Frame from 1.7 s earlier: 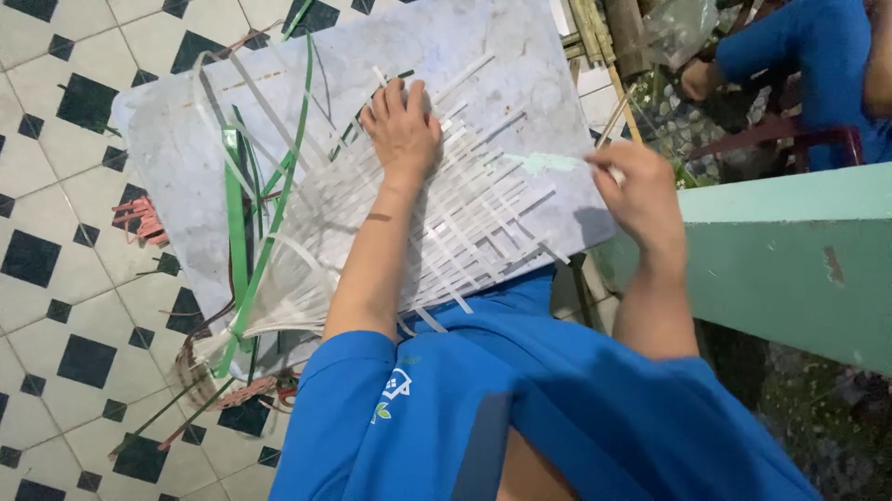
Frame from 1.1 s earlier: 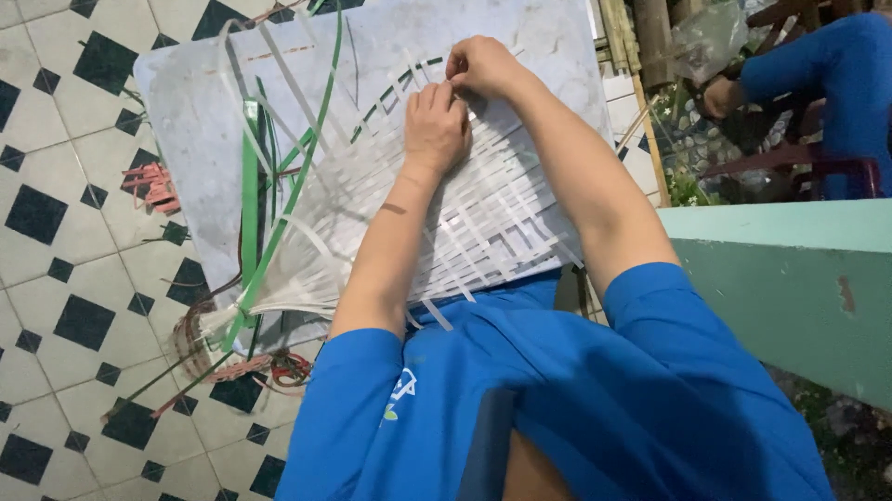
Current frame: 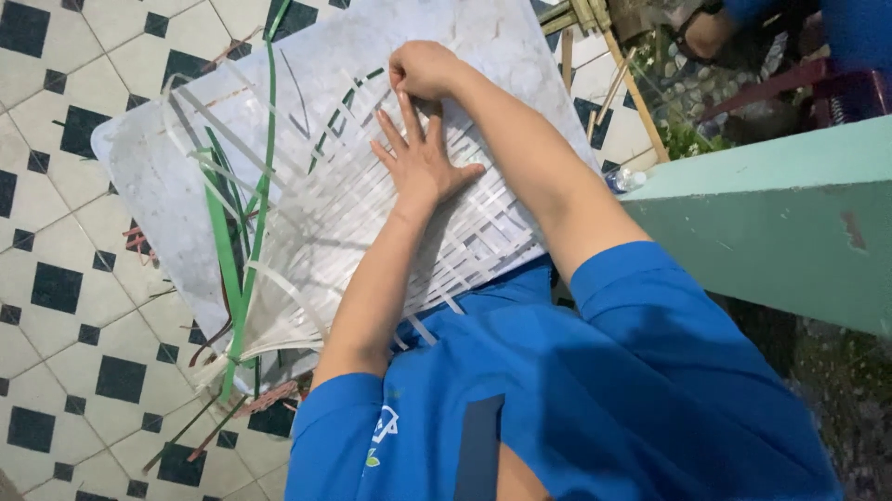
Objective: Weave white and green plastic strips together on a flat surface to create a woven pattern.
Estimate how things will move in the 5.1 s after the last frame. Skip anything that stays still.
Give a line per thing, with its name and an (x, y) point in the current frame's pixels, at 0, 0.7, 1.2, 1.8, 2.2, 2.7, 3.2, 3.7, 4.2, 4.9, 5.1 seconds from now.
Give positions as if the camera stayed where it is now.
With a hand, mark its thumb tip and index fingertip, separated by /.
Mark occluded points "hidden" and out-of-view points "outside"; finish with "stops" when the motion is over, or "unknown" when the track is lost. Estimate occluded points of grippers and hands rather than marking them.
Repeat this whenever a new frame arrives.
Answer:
woven white plastic strip panel: (397, 227) (390, 215) (393, 215) (394, 212) (389, 211) stops
left hand: (482, 167)/(435, 111) (484, 170)/(444, 116) (480, 172)/(448, 120) (478, 171)/(448, 109) (471, 166)/(446, 115) (393, 118)/(357, 92) (386, 118)/(377, 113) (390, 119)/(378, 99) (386, 119)/(377, 98) (388, 119)/(373, 91) (388, 119)/(387, 105)
right hand: (405, 91)/(400, 92) (407, 74)/(399, 76) (401, 71)/(399, 76) (402, 70)/(396, 73) (396, 68)/(392, 67) (414, 75)/(401, 76) (410, 73)/(397, 76) (409, 76)/(396, 74) (409, 76)/(390, 69) (412, 76)/(393, 70) (408, 83)/(394, 75)

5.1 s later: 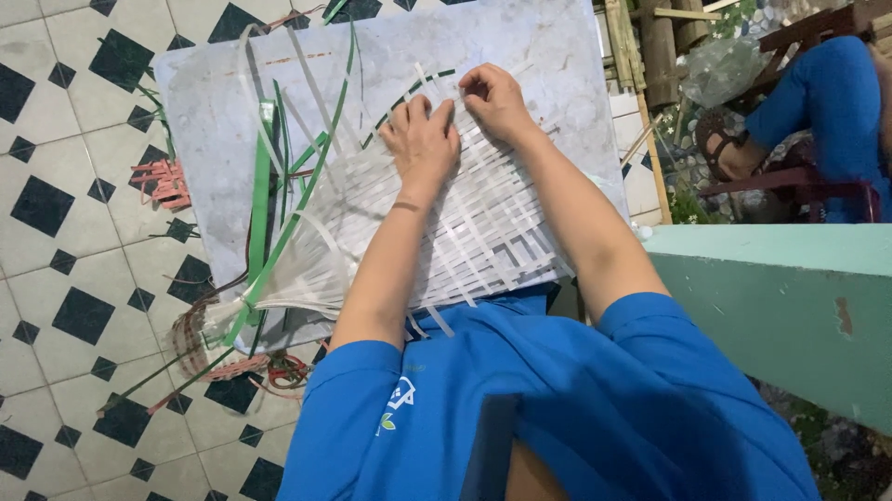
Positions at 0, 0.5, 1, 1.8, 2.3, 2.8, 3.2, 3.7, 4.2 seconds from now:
woven white plastic strip panel: (417, 212) (416, 214) (417, 214) (423, 218) (429, 218) (430, 222) (434, 220) stops
left hand: (446, 127)/(450, 114) (448, 130)/(453, 109) (446, 129)/(454, 110) (458, 136)/(468, 110) (468, 130)/(479, 108) (472, 128)/(478, 90) (483, 128)/(480, 96) (483, 126)/(481, 95) (484, 125)/(474, 83)
right hand: (472, 99)/(462, 89) (460, 96)/(456, 89) (464, 94)/(458, 85) (548, 223)/(551, 221) (558, 241)/(557, 230) (558, 243)/(551, 237) (551, 245)/(545, 242) (554, 248)/(546, 248) (553, 246)/(555, 227)

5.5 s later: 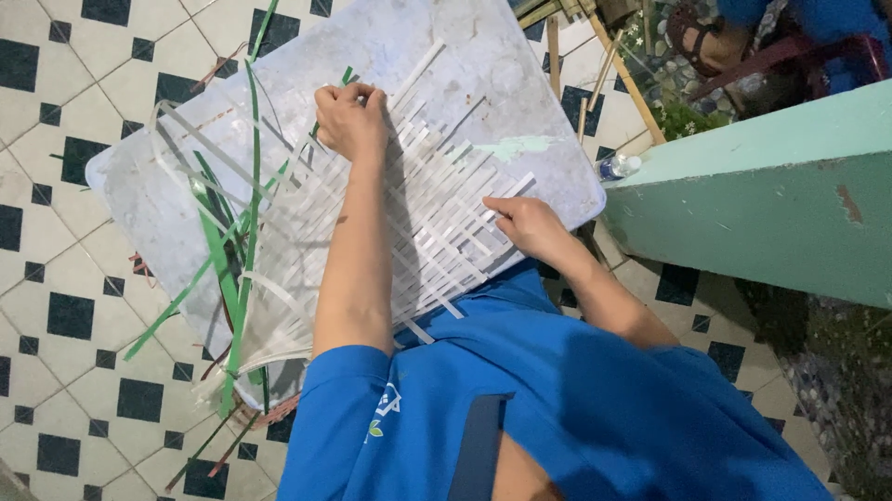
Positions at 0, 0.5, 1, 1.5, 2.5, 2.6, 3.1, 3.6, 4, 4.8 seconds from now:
thin dark green plastic strip: (251, 206) (241, 195) (242, 194) (241, 194) (243, 197) (237, 203) (234, 221) (234, 221) (248, 222) (253, 212)
left hand: (377, 93)/(376, 98) (377, 96)/(381, 102) (376, 95)/(377, 104) (371, 95)/(371, 103) (392, 109)/(383, 88) (387, 157)/(393, 121) (432, 163)/(406, 137) (440, 165)/(394, 130) (432, 159)/(390, 124) (430, 156)/(398, 136)
right hand: (499, 220)/(487, 199) (499, 222)/(486, 200) (499, 222)/(488, 199) (496, 222)/(485, 200) (496, 216)/(483, 197) (497, 215)/(484, 195) (494, 217)/(481, 195) (507, 230)/(492, 200) (391, 99)/(374, 93) (354, 63)/(355, 67)

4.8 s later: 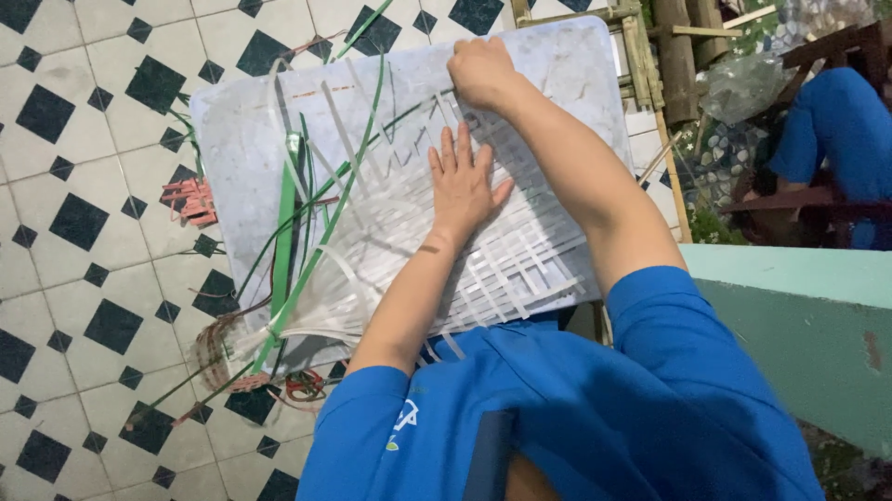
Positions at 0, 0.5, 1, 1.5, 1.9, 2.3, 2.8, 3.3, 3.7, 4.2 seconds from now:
thin dark green plastic strip: (334, 178) (360, 157) (400, 160) (429, 156) stops
left hand: (509, 181)/(486, 155) (511, 182)/(486, 146) (513, 180)/(482, 142) (511, 179)/(476, 150) (503, 172)/(483, 145) (487, 171)/(483, 169) stops
right hand: (464, 79)/(462, 83) (496, 65)/(488, 62) (417, 120)/(417, 120) (437, 130)/(437, 134) (440, 140)/(441, 141) (454, 127)/(438, 130) (463, 117)/(458, 120) (462, 112)/(453, 112) (461, 119)/(454, 119) (454, 110)/(443, 107)

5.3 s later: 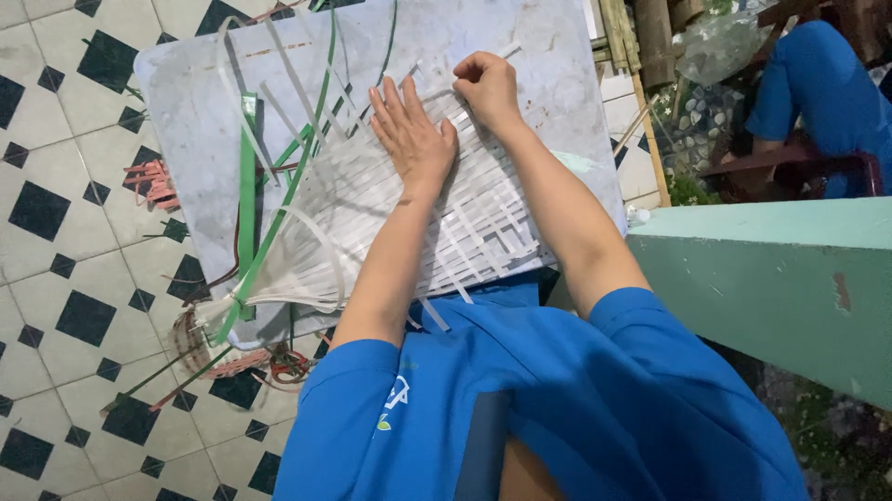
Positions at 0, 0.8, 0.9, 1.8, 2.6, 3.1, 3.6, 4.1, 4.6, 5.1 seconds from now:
woven white plastic strip panel: (401, 209) (405, 214) (407, 213) (411, 217) (421, 214) (420, 214) (419, 215) (373, 208) (374, 219) (379, 212)
loose translucent white plastic strip: hidden hidden hidden hidden hidden hidden hidden hidden (242, 134) (248, 104)
left hand: (444, 122)/(404, 78) (442, 123)/(405, 80) (438, 125)/(407, 81) (413, 107)/(399, 66) (411, 119)/(411, 88) (432, 125)/(423, 102) (433, 127)/(425, 97) (444, 321)/(469, 240) (246, 147)/(226, 148) (220, 139)/(216, 141)
right hand: (460, 85)/(456, 78) (437, 70)/(422, 56) (439, 72)/(420, 53) (458, 94)/(446, 73) (467, 87)/(450, 76) (447, 100)/(434, 90) (438, 96)/(435, 89) (425, 89)/(410, 78) (431, 88)/(408, 73) (436, 88)/(416, 74)

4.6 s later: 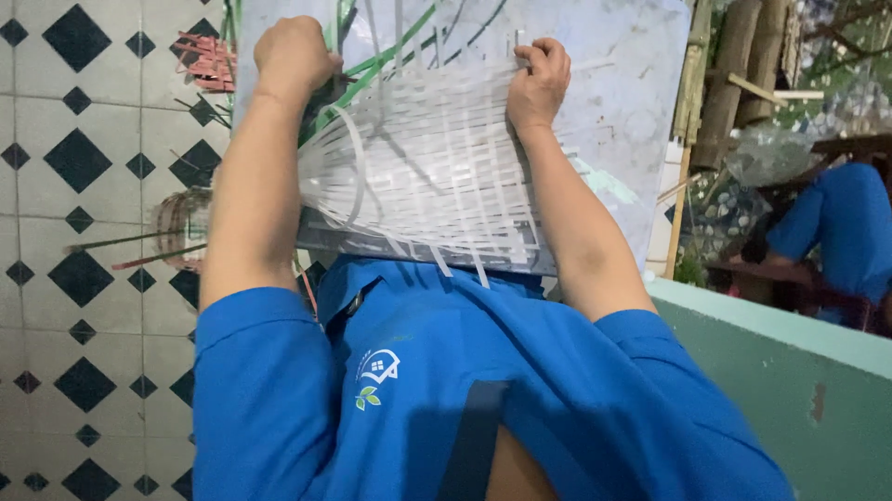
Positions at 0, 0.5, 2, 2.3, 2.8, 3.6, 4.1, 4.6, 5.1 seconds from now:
woven white plastic strip panel: (429, 174) (438, 168) (464, 171) (464, 171) (464, 171) (477, 159) (465, 167) (477, 159) (479, 157)
loose translucent white plastic strip: (339, 42) (364, 13) (489, 38) (655, 126) (589, 150) (559, 178) (579, 216) (577, 179) (585, 169)
left hand: (337, 56)/(318, 48) (323, 35)/(319, 34) (340, 124)/(340, 87) (419, 167)/(424, 143) (488, 210)/(491, 211) (474, 188)/(479, 172) (451, 145)/(444, 135) (416, 133)/(397, 81) (366, 116)/(368, 99)
right hand: (532, 74)/(517, 52) (537, 76)/(525, 55) (558, 63)/(568, 47) (536, 158)/(629, 133) (609, 139)/(622, 94) (516, 152)/(523, 158) (498, 196)/(500, 200) (508, 188)/(508, 188) (514, 180)/(512, 181)

